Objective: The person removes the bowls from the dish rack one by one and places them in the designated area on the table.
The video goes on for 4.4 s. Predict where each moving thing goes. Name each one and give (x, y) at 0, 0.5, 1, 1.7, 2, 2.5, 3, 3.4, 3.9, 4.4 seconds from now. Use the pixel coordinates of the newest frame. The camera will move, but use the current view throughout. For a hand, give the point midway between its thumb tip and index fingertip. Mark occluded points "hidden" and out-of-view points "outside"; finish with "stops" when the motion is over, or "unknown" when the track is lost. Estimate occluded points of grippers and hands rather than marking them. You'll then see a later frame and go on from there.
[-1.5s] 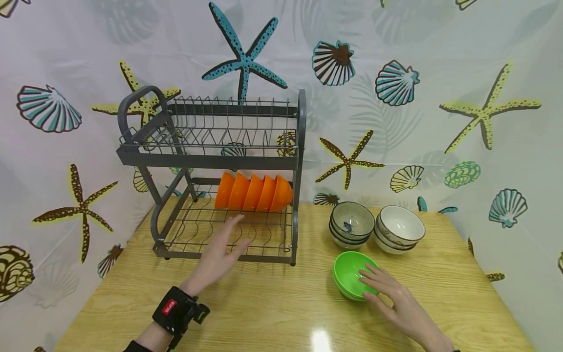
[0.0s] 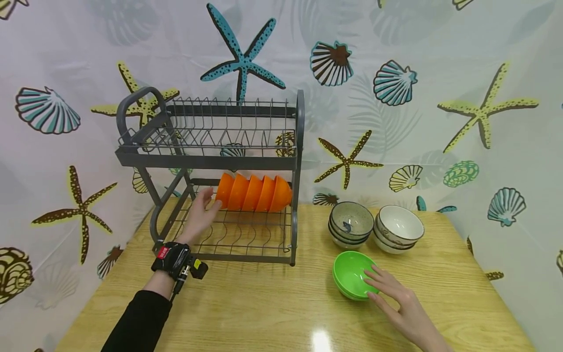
orange plastic bowl: (224, 191) (224, 191) (226, 191) (225, 190) (224, 189) (219, 187) (216, 188) (223, 193) (243, 203) (270, 224)
left hand: (221, 193) (221, 192) (227, 190) (225, 191) (222, 190) (217, 191) (215, 198) (222, 208) (242, 223) (267, 244)
right hand: (363, 282) (364, 286) (364, 288) (365, 290) (366, 290) (366, 290) (365, 287) (363, 285) (357, 283) (343, 274)

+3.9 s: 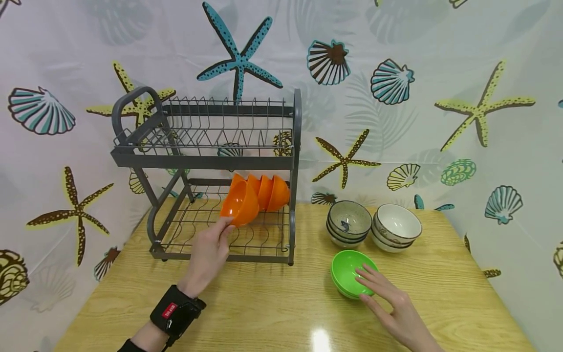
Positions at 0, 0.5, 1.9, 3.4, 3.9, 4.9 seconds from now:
orange plastic bowl: (240, 203) (267, 224) (305, 260) (396, 256) (408, 270) (409, 279)
left hand: (239, 223) (264, 244) (299, 280) (286, 267) (284, 266) (280, 268)
right hand: (355, 283) (341, 274) (311, 277) (393, 274) (400, 286) (403, 295)

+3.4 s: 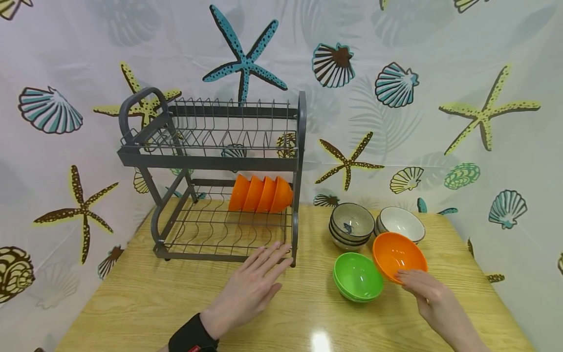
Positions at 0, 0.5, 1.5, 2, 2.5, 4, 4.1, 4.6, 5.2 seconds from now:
orange plastic bowl: (399, 258) (411, 273) (412, 282) stops
left hand: (289, 268) (287, 267) (282, 269) (274, 260) (256, 238) (233, 197) (234, 196) (236, 194) (240, 195)
right hand: (396, 277) (403, 289) (406, 298) (399, 291) (394, 286) (372, 289) (370, 290) (359, 289) (359, 290)

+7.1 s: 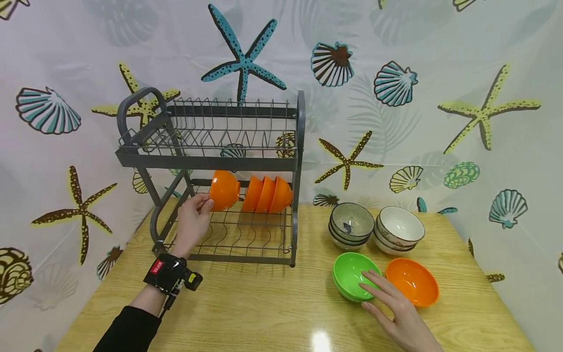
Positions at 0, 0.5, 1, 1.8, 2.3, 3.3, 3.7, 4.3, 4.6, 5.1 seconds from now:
orange plastic bowl: (224, 190) (247, 202) (268, 220) (299, 254) (306, 266) (349, 260) (378, 260) (406, 268) (410, 273) (414, 280)
left hand: (219, 198) (239, 213) (260, 231) (289, 268) (297, 280) (284, 261) (277, 259) (271, 259) unknown
right hand: (358, 289) (356, 286) (352, 278) (325, 265) (310, 278) (352, 280) (375, 281) (399, 285) (401, 288) (403, 296)

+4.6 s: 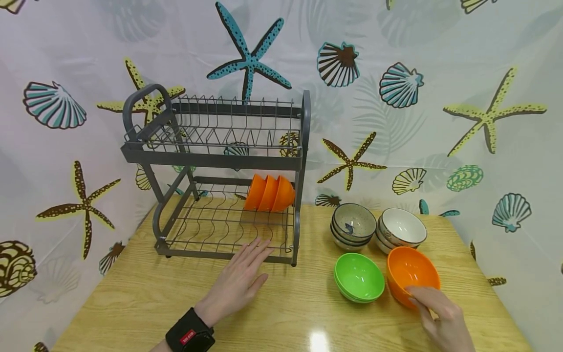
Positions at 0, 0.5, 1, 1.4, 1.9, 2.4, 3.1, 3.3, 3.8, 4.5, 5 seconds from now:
right hand: (403, 289) (404, 297) (405, 294) (396, 289) (380, 288) (367, 289) (349, 292) stops

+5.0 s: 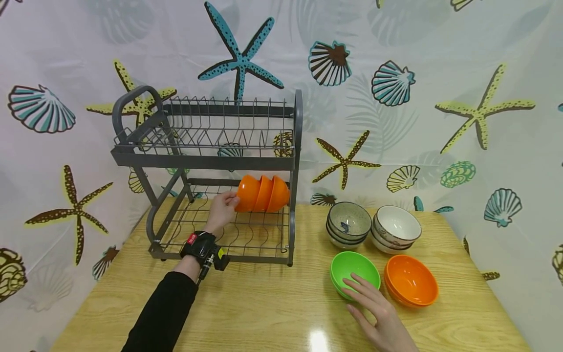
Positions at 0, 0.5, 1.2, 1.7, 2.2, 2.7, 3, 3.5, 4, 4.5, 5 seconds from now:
orange plastic bowl: (247, 194) (239, 194) (239, 200) (256, 212) (273, 229) (289, 244) (295, 252) (303, 258) (309, 260) (340, 254) (376, 254)
left hand: (243, 196) (234, 198) (234, 208) (249, 224) (268, 247) (283, 264) (287, 270) (296, 276) (302, 278) (294, 268) unknown
right hand: (342, 293) (344, 294) (345, 291) (345, 282) (341, 269) (328, 260) (320, 262) (312, 273) (320, 278) (346, 272) (376, 274)

